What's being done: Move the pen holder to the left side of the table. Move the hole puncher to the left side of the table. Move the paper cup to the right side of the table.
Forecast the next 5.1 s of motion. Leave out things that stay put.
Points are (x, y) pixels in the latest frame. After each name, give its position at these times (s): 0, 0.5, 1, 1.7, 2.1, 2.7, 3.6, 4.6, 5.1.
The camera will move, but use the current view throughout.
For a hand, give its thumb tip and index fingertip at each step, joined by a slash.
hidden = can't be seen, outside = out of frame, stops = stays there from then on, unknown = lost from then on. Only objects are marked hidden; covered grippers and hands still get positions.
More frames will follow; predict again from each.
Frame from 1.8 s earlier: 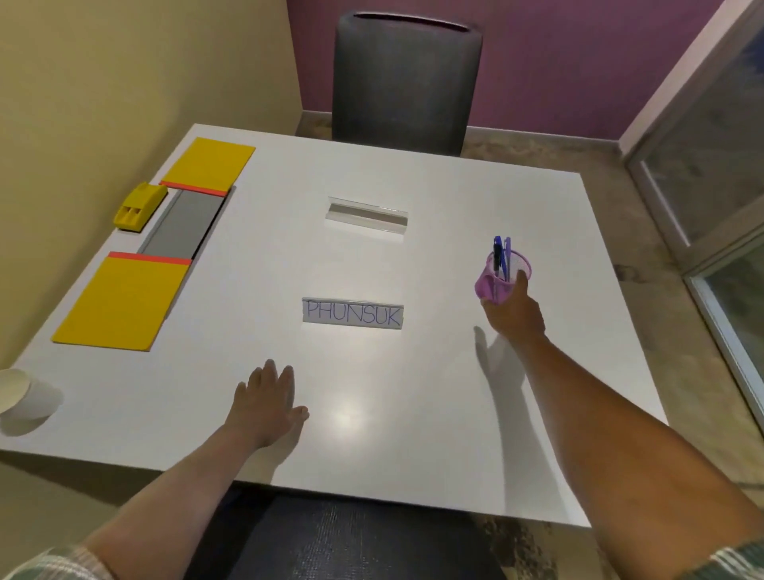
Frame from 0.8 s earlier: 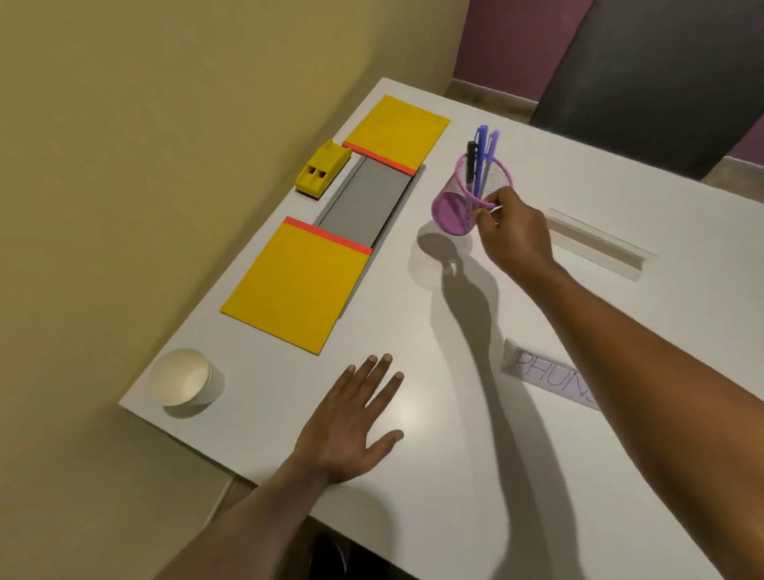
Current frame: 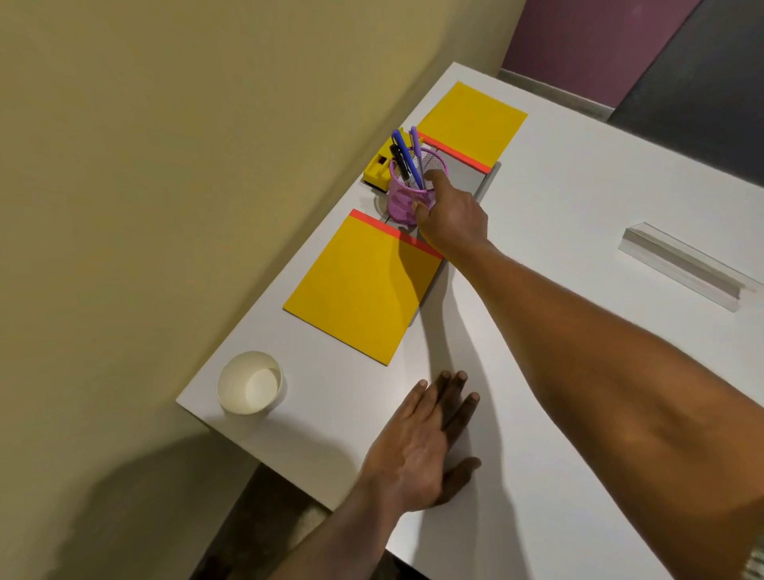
grey metal hole puncher: hidden hidden outside outside outside outside (465, 218) (451, 210) (451, 210)
left hand: (474, 454)/(472, 389) (473, 453)/(468, 392) (546, 503)/(516, 433) outside/(689, 509) outside/(694, 513) (495, 479)/(473, 402) (415, 458)/(413, 390) (412, 453)/(409, 386) unknown
right hand: (417, 201)/(429, 172) (470, 333)/(494, 291) (650, 519)/(650, 491) outside outside outside (471, 221)/(467, 212) (411, 225)/(411, 234) (266, 370)/(273, 346)

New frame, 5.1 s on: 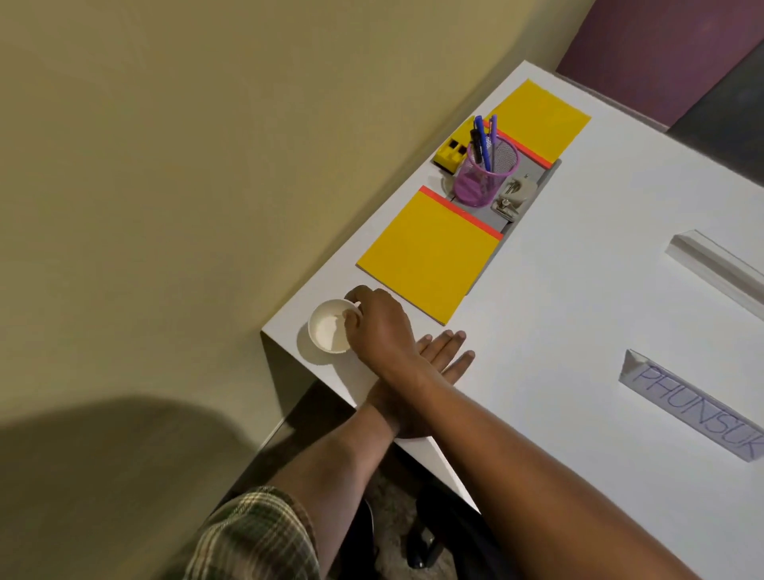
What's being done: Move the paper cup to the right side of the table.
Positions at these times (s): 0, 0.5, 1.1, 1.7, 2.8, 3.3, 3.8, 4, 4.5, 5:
white paper cup: (334, 329) (483, 369) outside hidden outside outside outside stops
white paper cup: (334, 325) (519, 374) outside hidden outside outside outside outside outside outside
right hand: (351, 310)/(354, 292) (529, 369)/(539, 355) outside unknown

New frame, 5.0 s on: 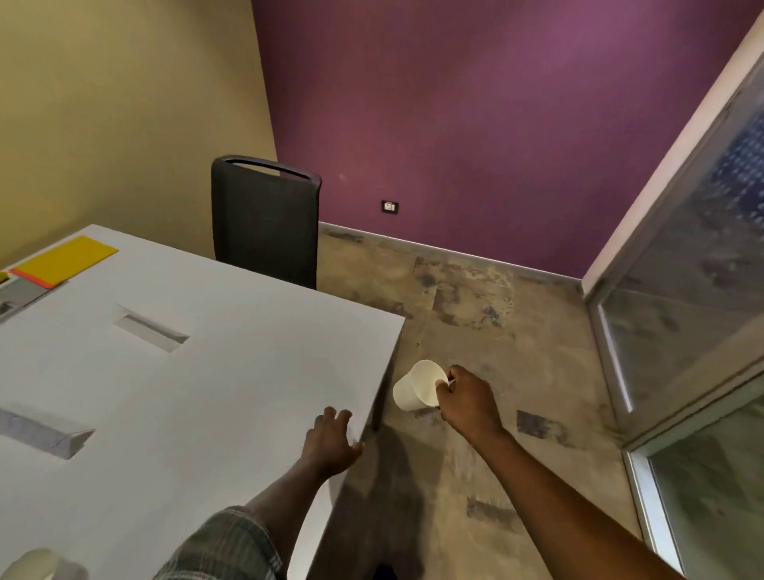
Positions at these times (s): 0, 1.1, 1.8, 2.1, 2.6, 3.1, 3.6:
white paper cup: (419, 386) (400, 248) (324, 215) (277, 221) (216, 234) (164, 244) (151, 250)
left hand: (367, 438)/(349, 408) (382, 330)/(362, 336) (336, 306)/(302, 291) (323, 304)/(288, 290) (300, 304)/(263, 289) stops
right hand: (440, 375)/(444, 376) (410, 238)/(411, 242) (325, 202)/(326, 205) (278, 211)/(280, 212) (209, 222)/(213, 222) (160, 236)/(162, 235) (145, 243)/(152, 241)

